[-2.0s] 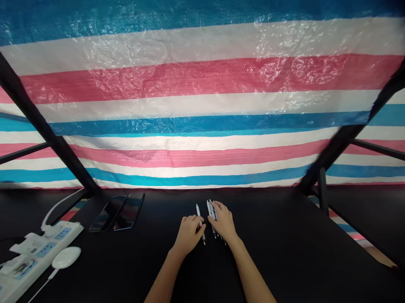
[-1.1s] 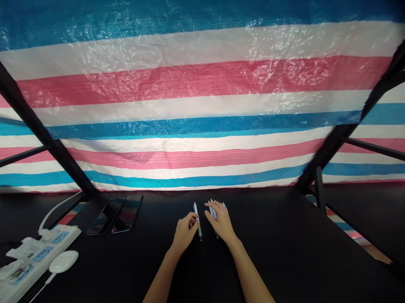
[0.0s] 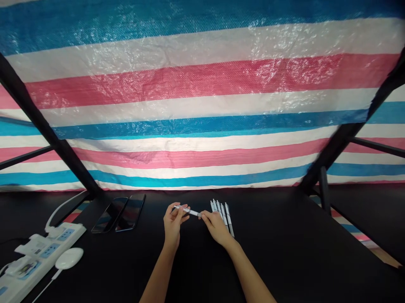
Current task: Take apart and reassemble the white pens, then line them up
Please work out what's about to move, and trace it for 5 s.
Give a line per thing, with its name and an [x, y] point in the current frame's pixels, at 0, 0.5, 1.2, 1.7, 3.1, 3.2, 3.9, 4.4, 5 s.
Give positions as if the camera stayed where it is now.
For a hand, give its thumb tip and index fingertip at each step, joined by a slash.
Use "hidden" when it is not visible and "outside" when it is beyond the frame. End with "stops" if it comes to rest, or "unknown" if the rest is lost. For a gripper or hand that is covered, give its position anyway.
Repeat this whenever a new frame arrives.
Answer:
left hand: [182, 205]/[179, 204] [179, 205]/[177, 205] [176, 207]/[172, 208] [178, 205]/[182, 200] [190, 206]/[187, 211] [189, 206]/[187, 211] [186, 206]/[185, 210] [187, 206]/[184, 210] [191, 208]/[189, 209]
right hand: [202, 213]/[197, 220] [200, 214]/[194, 215] [196, 217]/[191, 219] [195, 215]/[196, 227] [204, 211]/[206, 217] [205, 213]/[207, 212] [209, 209]/[206, 213] [207, 210]/[205, 213] [206, 213]/[205, 214]

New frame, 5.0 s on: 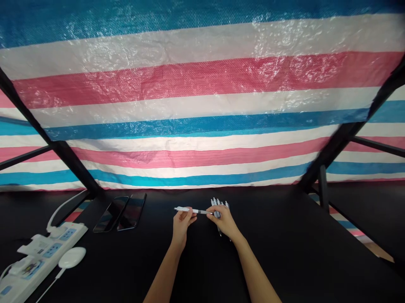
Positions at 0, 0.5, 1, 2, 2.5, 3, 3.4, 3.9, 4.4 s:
left hand: [193, 208]/[190, 208] [179, 204]/[182, 207] [183, 204]/[184, 208] [189, 205]/[188, 207] [193, 205]/[191, 207] stops
right hand: [207, 212]/[206, 213] [214, 208]/[213, 207] [214, 209]/[213, 207] [207, 213]/[206, 211] [206, 212]/[204, 212] [208, 210]/[206, 208] [209, 209]/[208, 210] [208, 212]/[208, 213] [208, 210]/[209, 219]

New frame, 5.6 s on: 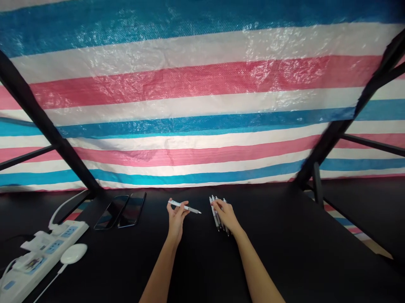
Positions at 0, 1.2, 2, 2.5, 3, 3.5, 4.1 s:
white pen with grey grip: [185, 207] [195, 221] [187, 213] [181, 210] [180, 214] stops
white pen with grey grip: hidden [228, 216] [228, 216] [228, 216] [227, 215] [222, 201] [203, 206]
left hand: [184, 202]/[172, 196] [194, 208]/[189, 195] [191, 205]/[186, 196] [183, 208]/[183, 202] [182, 207]/[181, 205] [185, 206]/[185, 201] [189, 208]/[192, 205]
right hand: [213, 202]/[211, 207] [228, 194]/[223, 202] [228, 195]/[225, 202] [226, 201]/[226, 205] [227, 205]/[228, 207] [221, 199]/[218, 198] [211, 202]/[208, 209]

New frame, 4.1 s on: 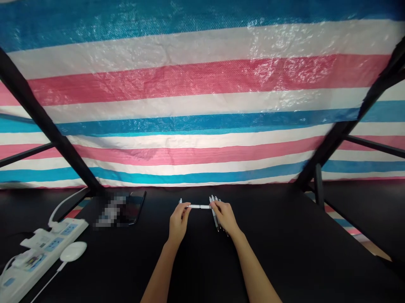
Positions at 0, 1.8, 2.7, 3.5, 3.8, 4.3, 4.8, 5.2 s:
white pen with grey grip: [202, 206] [199, 211] [202, 210] [212, 216] [214, 216] [205, 207] [202, 206] [202, 205]
left hand: [189, 208]/[191, 205] [189, 204]/[186, 207] [189, 203]/[186, 205] [203, 216]/[206, 214] [203, 215]/[207, 216] [195, 207]/[200, 212] [188, 204]/[190, 202] [187, 203]/[190, 202]
right hand: [211, 202]/[208, 209] [207, 206]/[205, 213] [214, 200]/[215, 216] [234, 195]/[235, 207] [237, 196]/[237, 208] [220, 194]/[218, 196] [212, 206]/[213, 198] [211, 206]/[213, 191]

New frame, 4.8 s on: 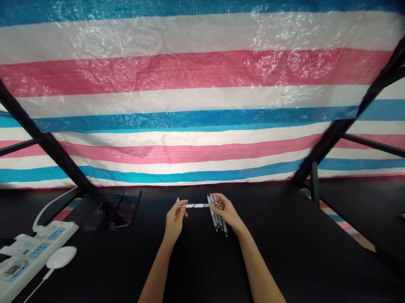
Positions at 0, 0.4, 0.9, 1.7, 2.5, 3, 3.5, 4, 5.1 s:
left hand: [186, 204]/[188, 201] [185, 203]/[188, 201] [186, 203]/[188, 208] [177, 200]/[179, 199] [178, 201]/[179, 200] [184, 201]/[184, 201] stops
right hand: [210, 205]/[211, 197] [210, 205]/[211, 190] [210, 204]/[207, 198] [219, 197]/[216, 199] [217, 198]/[215, 200] [206, 204]/[204, 203] [206, 205]/[205, 203] [205, 205]/[204, 205] [212, 201]/[211, 212]

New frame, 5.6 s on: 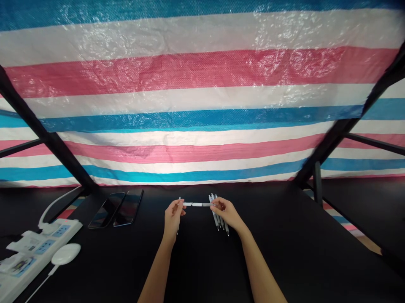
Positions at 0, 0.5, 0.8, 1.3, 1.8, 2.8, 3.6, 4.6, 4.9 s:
white pen with grey grip: [199, 205] [201, 206] [203, 207] [187, 210] [190, 220] [187, 220] [179, 217] [175, 213] [176, 214]
left hand: [184, 200]/[185, 200] [187, 203]/[187, 202] [188, 205]/[189, 204] [180, 200]/[171, 191] [190, 203]/[187, 195] [187, 202]/[185, 195] [181, 200]/[174, 204] [173, 208]/[174, 202] [174, 209]/[174, 203]
right hand: [211, 205]/[212, 207] [213, 199]/[222, 213] [215, 200]/[225, 212] [196, 215]/[202, 233] [239, 189]/[236, 200] [243, 196]/[244, 202] [243, 197]/[245, 202] [224, 196]/[223, 200] [224, 207]/[221, 204]

